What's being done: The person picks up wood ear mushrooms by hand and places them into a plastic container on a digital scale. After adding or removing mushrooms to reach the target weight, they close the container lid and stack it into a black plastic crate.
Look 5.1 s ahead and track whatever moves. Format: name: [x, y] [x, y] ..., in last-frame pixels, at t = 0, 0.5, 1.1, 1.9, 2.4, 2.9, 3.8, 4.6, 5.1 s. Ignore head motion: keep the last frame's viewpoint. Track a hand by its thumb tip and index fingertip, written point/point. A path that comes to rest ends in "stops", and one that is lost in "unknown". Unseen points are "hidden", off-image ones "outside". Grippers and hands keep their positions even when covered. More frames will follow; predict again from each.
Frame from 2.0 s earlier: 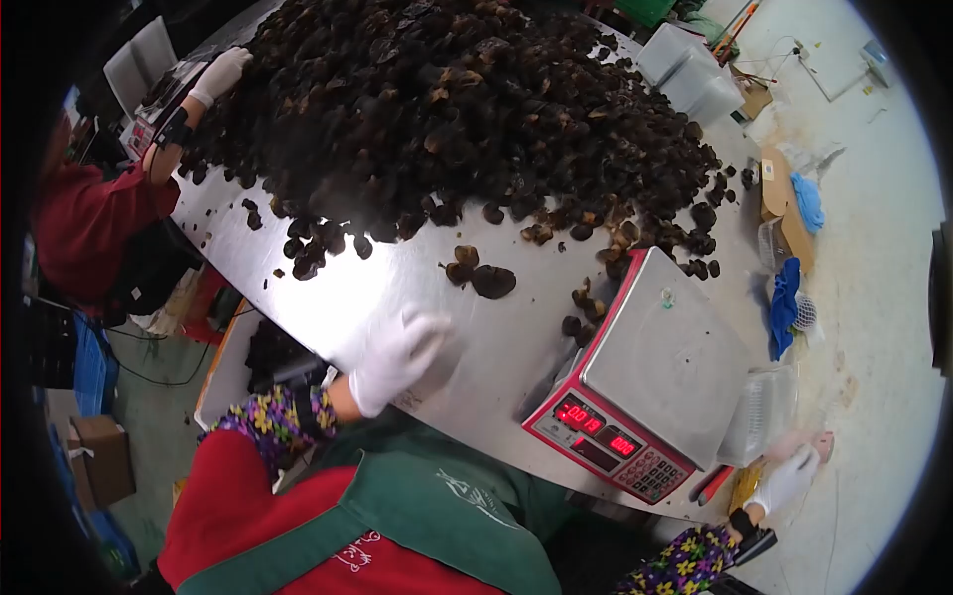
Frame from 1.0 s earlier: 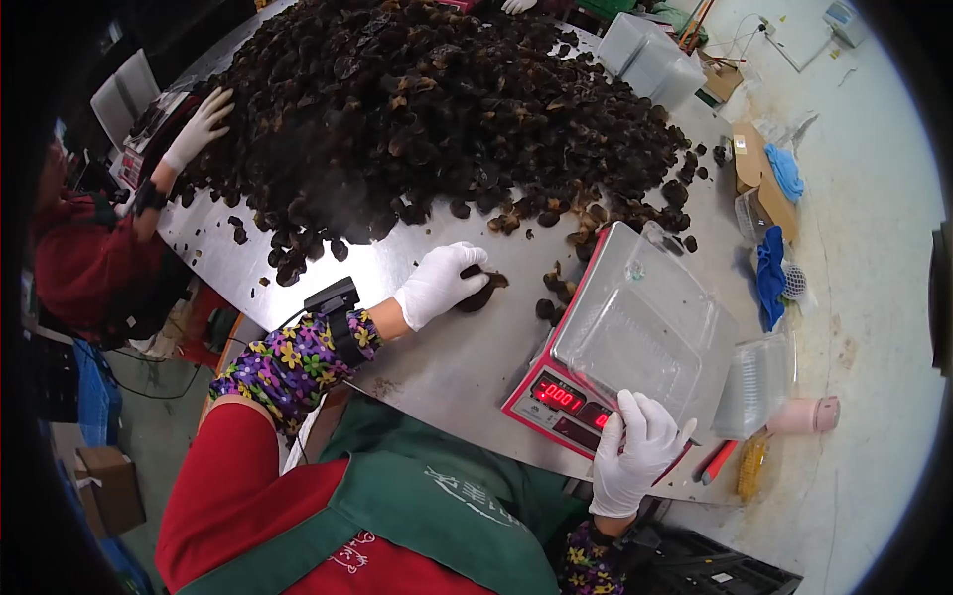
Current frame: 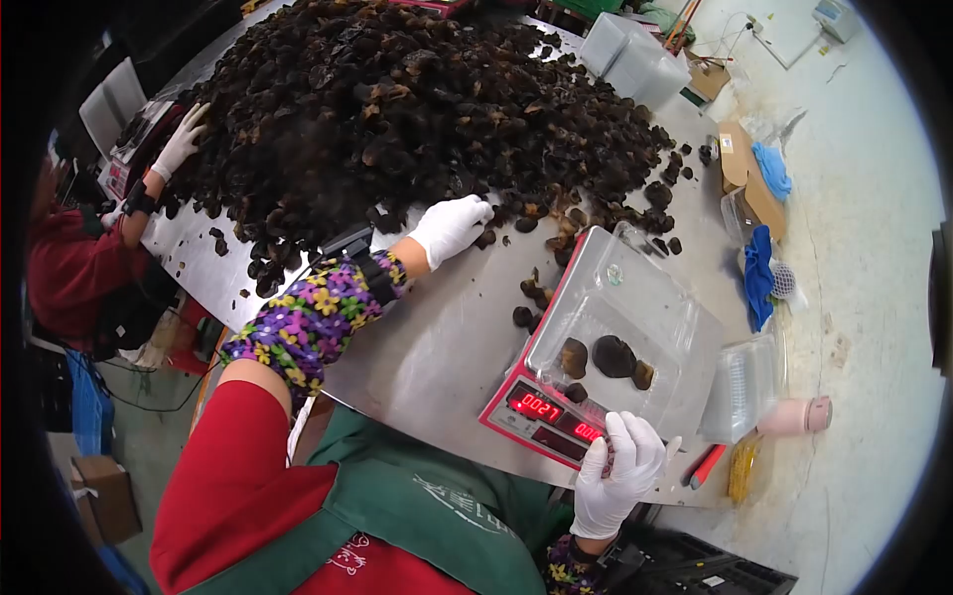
brown mushroom scraps: [484, 237] [453, 297] [453, 297] [453, 297] [453, 297] [425, 304] hidden hidden hidden
left hand: [477, 232]/[489, 221] [411, 295]/[415, 276] [474, 246]/[492, 233] [496, 271]/[522, 264] [442, 287]/[441, 280] [458, 319]/[475, 268] [233, 336]/[219, 315] [416, 350]/[430, 319] [361, 244]/[359, 220]
right hand: [597, 441]/[610, 418] [480, 459]/[478, 437] [461, 454]/[457, 431] [446, 452]/[438, 431] [440, 453]/[437, 430] [401, 435]/[392, 420] [389, 425]/[381, 409] [416, 398]/[410, 377] [417, 398]/[413, 376]

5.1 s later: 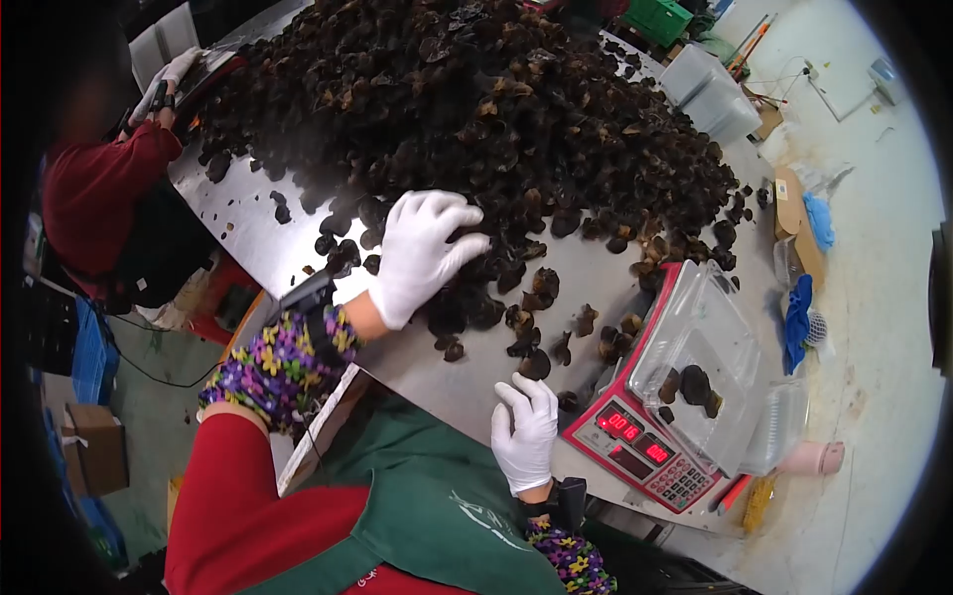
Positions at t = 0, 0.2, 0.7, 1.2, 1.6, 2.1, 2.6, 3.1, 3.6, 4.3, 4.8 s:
large wood ear mushroom: hidden hidden hidden hidden hidden [427, 306] [413, 281] [402, 355] [441, 392] hidden hidden
small dark wood ear mushroom: hidden hidden hidden hidden hidden hidden [440, 318] [440, 318] [440, 318] [490, 375] [494, 380]
left hand: [472, 239]/[475, 214] [488, 141]/[508, 128] [415, 213]/[425, 207] [321, 317]/[310, 291] [474, 328]/[483, 307] [313, 330]/[301, 303] [395, 283]/[402, 269] [387, 351]/[397, 337] [454, 397]/[460, 379] [469, 374]/[481, 365] [428, 280]/[426, 272]
right hand: [500, 407]/[502, 385] [502, 407]/[503, 386] [501, 408]/[501, 390] [478, 351]/[498, 310] [495, 395]/[511, 361] [495, 397]/[502, 369] [499, 396]/[506, 371] [466, 371]/[470, 358] [469, 407]/[470, 386] [501, 418]/[497, 394] [503, 412]/[510, 384]

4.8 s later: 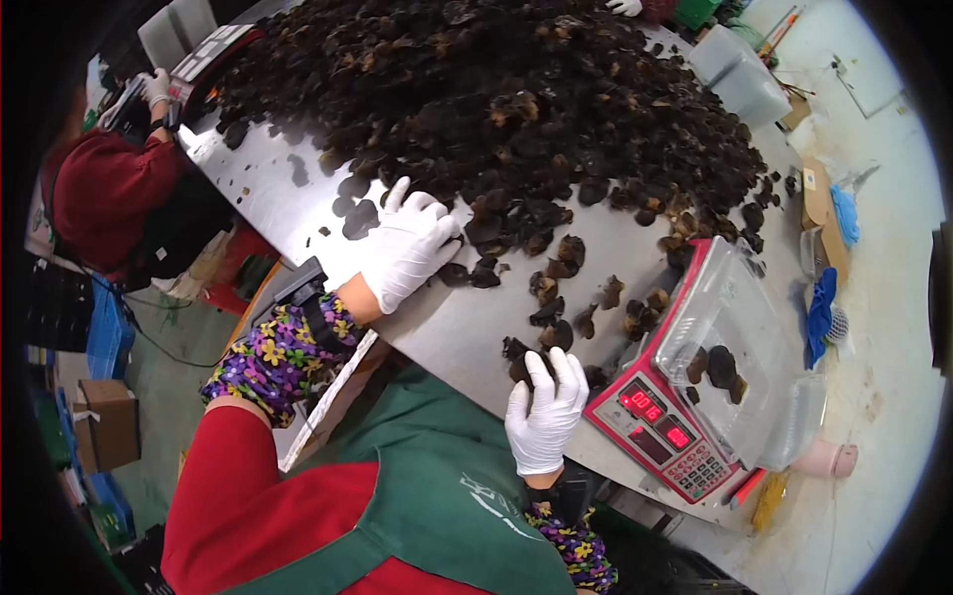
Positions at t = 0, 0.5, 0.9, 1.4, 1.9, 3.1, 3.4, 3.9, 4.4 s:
left hand: [449, 242]/[448, 234] [334, 236]/[337, 227] [356, 290]/[352, 279] [516, 320]/[527, 310] [545, 326]/[565, 297] [500, 319]/[522, 311] [488, 320]/[498, 312] [488, 345]/[493, 331] [346, 289]/[349, 269]
right hand: [522, 384]/[531, 354] [524, 385]/[533, 355] [517, 390]/[523, 363] [518, 393]/[526, 365] [516, 395]/[523, 367] [516, 394]/[520, 371] unknown

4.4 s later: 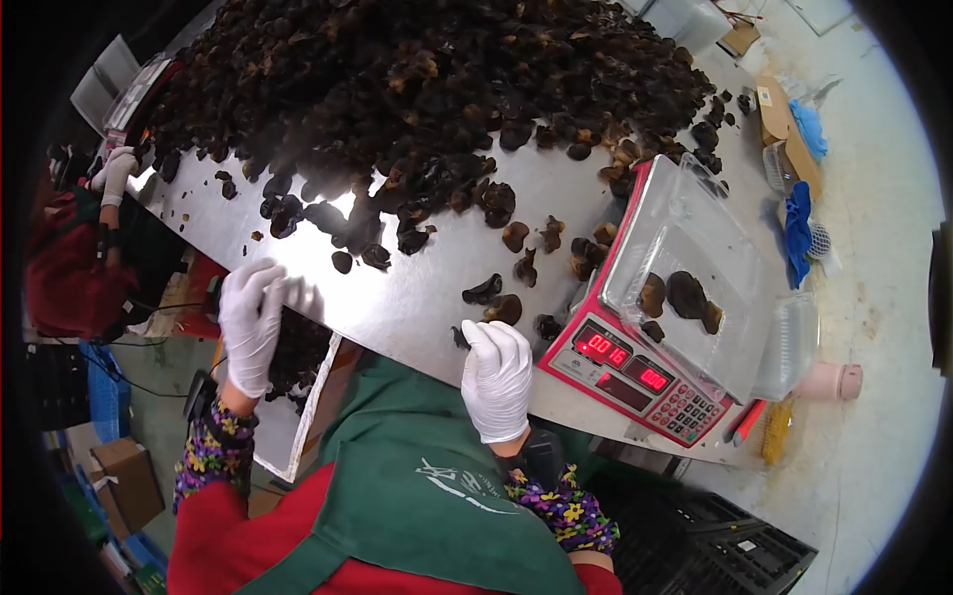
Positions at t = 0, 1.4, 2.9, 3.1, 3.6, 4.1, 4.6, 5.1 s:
left hand: [278, 286]/[277, 267] [486, 291]/[495, 273] [485, 196]/[482, 181] [496, 191]/[491, 186] [256, 284]/[247, 264] [416, 214]/[422, 191] [387, 252]/[386, 200] [410, 304]/[421, 279]
right hand: [472, 351]/[464, 323] [481, 353]/[510, 316] [479, 354]/[479, 319] stops

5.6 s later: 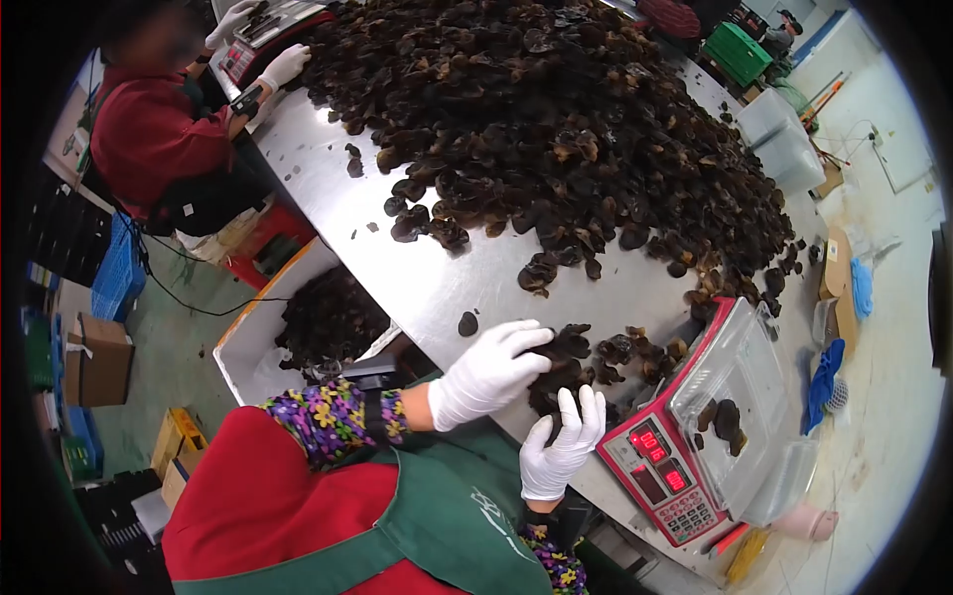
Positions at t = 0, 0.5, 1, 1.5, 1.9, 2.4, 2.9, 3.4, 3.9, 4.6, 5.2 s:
large handful of wood ear mushrooms: [558, 375] [561, 364] [561, 364] [562, 368] [580, 381] [579, 388] [567, 375] [734, 420] [722, 436] stops
small handful of wood ear mushrooms: hidden hidden hidden hidden hidden hidden [647, 353] [647, 353] [646, 352] [644, 351] [666, 362]
left hand: [530, 372]/[543, 361] [484, 336]/[499, 315] [521, 281]/[549, 266] [526, 364]/[535, 296] [601, 363]/[602, 304] [600, 375]/[603, 360] [605, 349]/[609, 350] [787, 394]/[782, 398] [767, 379]/[761, 383] [624, 353]/[634, 346] [654, 373]/[684, 342]
right hand: [551, 420]/[566, 391] [550, 419]/[573, 390] [549, 419]/[572, 391] [534, 412]/[586, 384] [522, 394]/[608, 370] [555, 377]/[620, 359] [550, 375]/[618, 354] [709, 425]/[795, 403] [755, 469]/[778, 451] [736, 504]/[752, 491] [622, 495]/[630, 482]

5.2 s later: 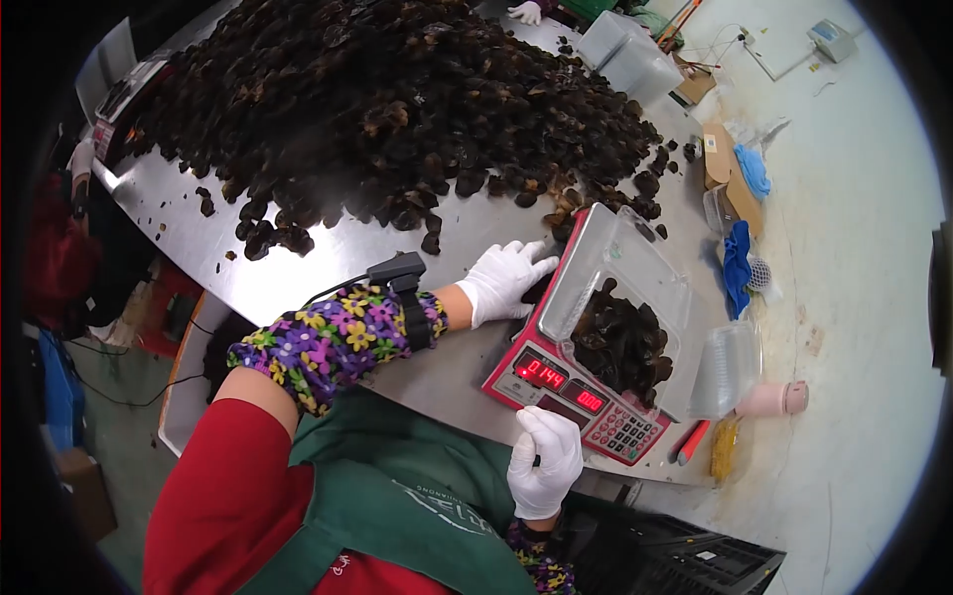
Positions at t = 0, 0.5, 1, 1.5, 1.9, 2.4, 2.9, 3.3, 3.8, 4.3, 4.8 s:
clear plastic clamshell container: [624, 312] [624, 312] [624, 312] [624, 312] [624, 312] [624, 312] [627, 340] [611, 346] [733, 491] outside outside
large handful of wood ear mushrooms: [621, 342] [621, 342] [621, 342] [621, 342] [621, 342] [621, 342] [626, 343] [614, 348] [729, 495] outside hidden
small handful of wood ear mushrooms: [536, 289] [464, 299] [575, 270] [638, 327] hidden hidden hidden hidden hidden hidden hidden
left hand: [530, 304]/[550, 264] [464, 300]/[469, 287] [576, 281]/[586, 266] [621, 357]/[659, 305] [511, 295]/[519, 276] [547, 326]/[550, 311] [573, 320]/[564, 319] [554, 351]/[553, 338] [590, 442]/[601, 435] [592, 407]/[592, 406] [530, 367]/[537, 372]
right hand: [525, 430]/[523, 415] [523, 430]/[524, 414] [582, 446]/[583, 434] [656, 432]/[679, 411] [666, 423]/[684, 402] [723, 352]/[721, 333] [701, 376]/[696, 353] [640, 418]/[636, 416] [745, 565]/[754, 558] outside outside

